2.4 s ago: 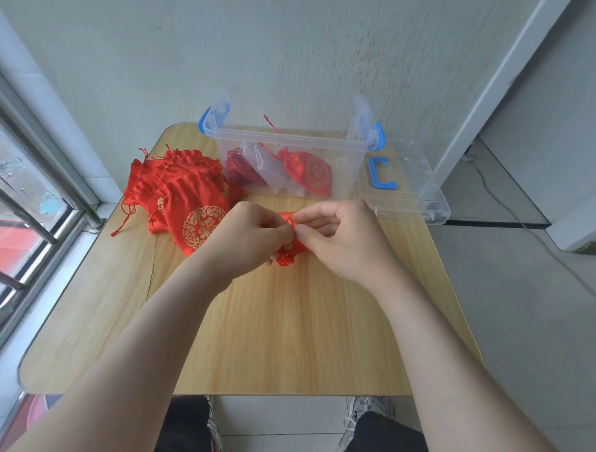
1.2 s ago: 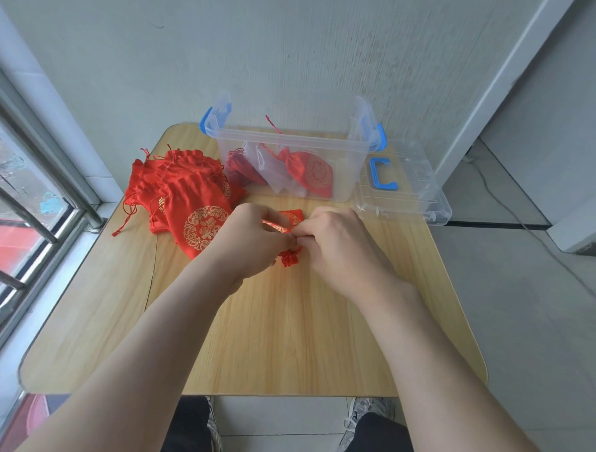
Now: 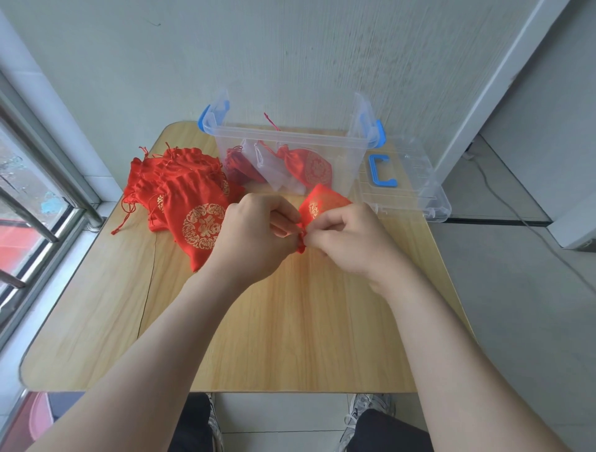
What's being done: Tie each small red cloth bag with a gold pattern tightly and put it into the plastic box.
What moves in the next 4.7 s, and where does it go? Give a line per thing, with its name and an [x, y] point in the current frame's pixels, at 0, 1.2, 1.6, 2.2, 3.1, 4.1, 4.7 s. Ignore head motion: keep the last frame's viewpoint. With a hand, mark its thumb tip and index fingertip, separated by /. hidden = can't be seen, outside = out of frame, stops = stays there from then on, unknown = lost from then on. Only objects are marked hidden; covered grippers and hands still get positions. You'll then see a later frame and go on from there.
small red drawstring bag with gold pattern: [319, 209] [302, 242] [300, 228] [292, 240] [295, 232] [298, 230] [331, 106]
left hand: [295, 244]/[298, 229] [287, 222]/[272, 244] [275, 207]/[283, 232] [293, 198]/[277, 224] [275, 203]/[273, 216] [264, 177]/[275, 207] [253, 210]/[264, 195]
right hand: [307, 239]/[304, 243] [303, 232]/[301, 228] [307, 230]/[306, 226] [292, 234]/[292, 228] [307, 245]/[306, 247] [311, 212]/[304, 206] [344, 120]/[348, 108]

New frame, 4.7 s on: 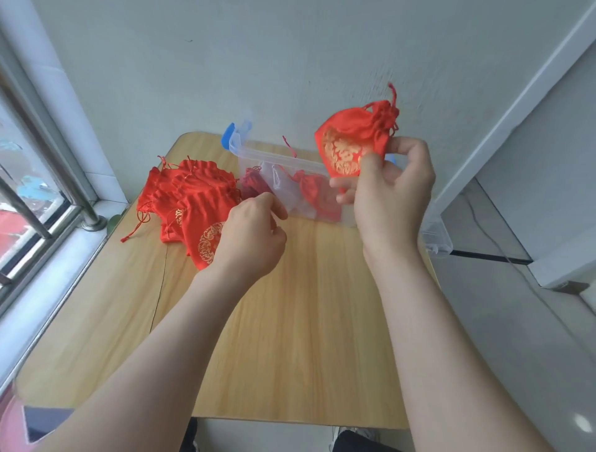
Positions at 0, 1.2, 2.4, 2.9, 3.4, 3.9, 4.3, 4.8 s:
small red drawstring bag with gold pattern: [354, 142] [344, 163] stops
small red drawstring bag with gold pattern: [210, 224] [218, 211] [317, 245] [312, 241] [308, 228] [312, 229] [311, 226] [307, 258]
left hand: [270, 233]/[282, 219] [245, 244]/[232, 209] [328, 231]/[314, 207] [301, 207]/[304, 217] [293, 186]/[301, 198] [276, 181]/[284, 180] [248, 188]/[267, 183] [245, 194]/[259, 195]
right hand: [373, 161]/[379, 152] [297, 188]/[294, 190] [337, 230]/[331, 219] [335, 231]/[333, 217] [353, 204]/[348, 201] [359, 202]/[358, 196] [376, 209]/[368, 203] [366, 237]/[373, 226]

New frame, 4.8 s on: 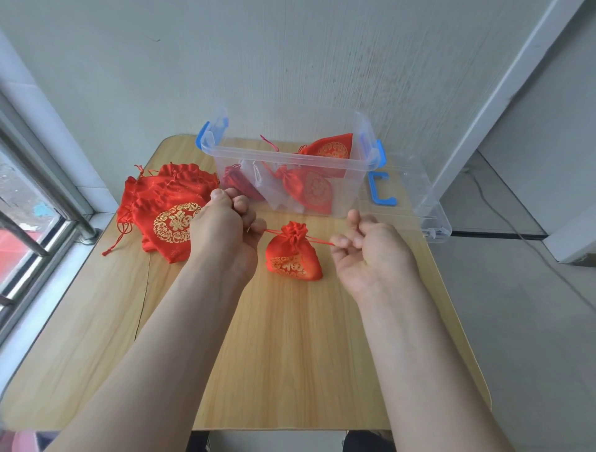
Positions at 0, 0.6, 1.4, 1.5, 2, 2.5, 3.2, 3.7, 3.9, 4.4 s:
small red drawstring bag with gold pattern: [293, 254] [288, 280] [298, 292] [298, 294] [309, 308] [299, 334] [296, 363] [309, 372] [298, 384] [287, 373]
left hand: [221, 194]/[233, 194] [268, 187]/[283, 193] [287, 269]/[302, 287] [280, 272]/[292, 286] [274, 281]/[283, 274] [273, 298]/[294, 314] [290, 350]/[280, 369] [308, 349]/[312, 382] [307, 348]/[280, 394] [308, 352]/[292, 377]
right hand: [352, 228]/[356, 216] [276, 252]/[278, 262] [315, 259]/[310, 269] [334, 270]/[315, 264] [369, 287]/[331, 306] [374, 292]/[335, 302] [307, 311]/[302, 326] [325, 315]/[309, 301] [315, 350]/[290, 320] [308, 352]/[287, 345]

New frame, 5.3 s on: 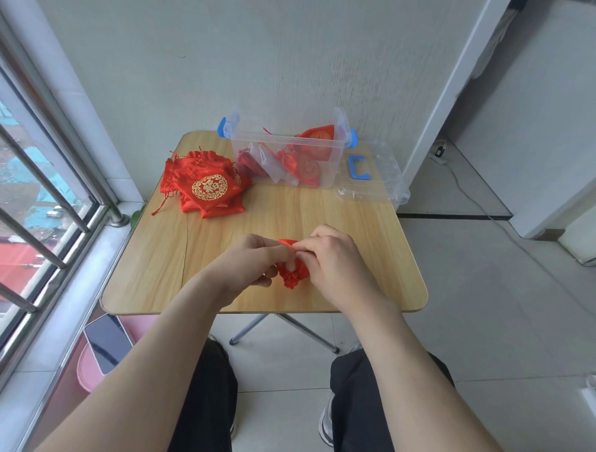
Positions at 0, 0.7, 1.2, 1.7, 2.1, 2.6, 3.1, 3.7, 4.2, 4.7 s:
small red drawstring bag with gold pattern: [292, 261] [297, 245] [303, 242] [302, 245] [298, 247] [308, 244] [305, 242] [301, 252] stops
left hand: [292, 259]/[291, 271] [283, 260]/[281, 257] [287, 258]/[298, 253] [281, 241]/[283, 259] [269, 231]/[273, 259] [254, 242]/[241, 257] [286, 266]/[286, 260] [280, 271]/[286, 280] [290, 263]/[273, 276] [293, 251]/[277, 270]
right hand: [299, 250]/[291, 245] [301, 247]/[289, 256] [303, 250]/[295, 263] [306, 245]/[295, 258] [314, 256]/[305, 259] [336, 272]/[333, 273] [300, 268]/[299, 258] [314, 258]/[312, 274] [307, 266]/[299, 261] [295, 260]/[293, 267]

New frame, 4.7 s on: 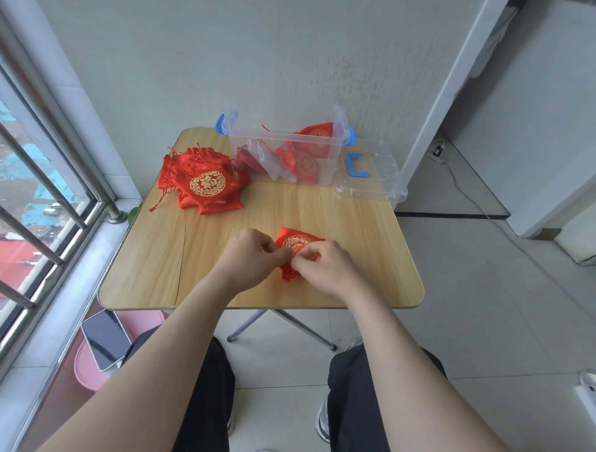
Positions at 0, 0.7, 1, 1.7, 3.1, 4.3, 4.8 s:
small red drawstring bag with gold pattern: [294, 247] [289, 251] [288, 253] [294, 252] [286, 245] [288, 240] [303, 238]
left hand: [291, 247]/[274, 266] [282, 236]/[284, 257] [291, 237]/[286, 255] [297, 258]/[301, 261] [284, 257]/[286, 265] [279, 255]/[281, 244] [285, 245]/[295, 239]
right hand: [292, 256]/[291, 263] [286, 254]/[284, 251] [285, 251]/[288, 259] [304, 245]/[309, 255] [286, 268]/[280, 253] [293, 250]/[284, 247] [301, 256]/[296, 259]

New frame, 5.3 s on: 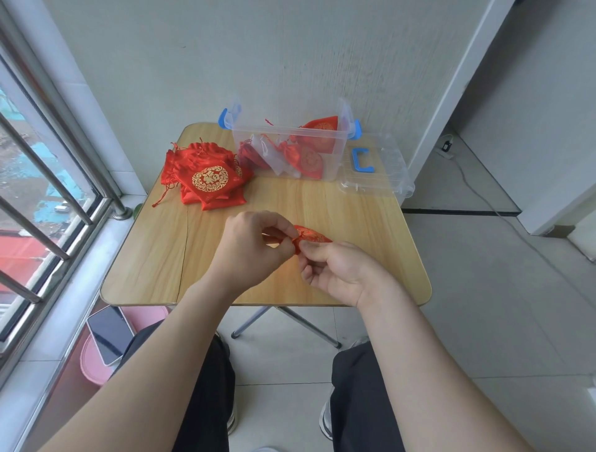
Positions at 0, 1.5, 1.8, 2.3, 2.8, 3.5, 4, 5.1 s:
small red drawstring bag with gold pattern: [308, 238] [297, 237] [294, 238] [291, 240] [291, 240] [287, 237] [291, 219] [308, 67]
left hand: [284, 243]/[293, 237] [271, 228]/[269, 256] [274, 218]/[274, 263] [274, 224]/[265, 253] [275, 229]/[267, 250] [257, 225]/[265, 227] [280, 213]/[281, 212] [239, 207]/[239, 193]
right hand: [295, 250]/[294, 250] [294, 253]/[294, 252] [289, 256]/[290, 255] [288, 259]/[289, 254] [291, 258]/[290, 251] [297, 248]/[293, 249] [303, 199]/[314, 197] [314, 86]/[305, 95]

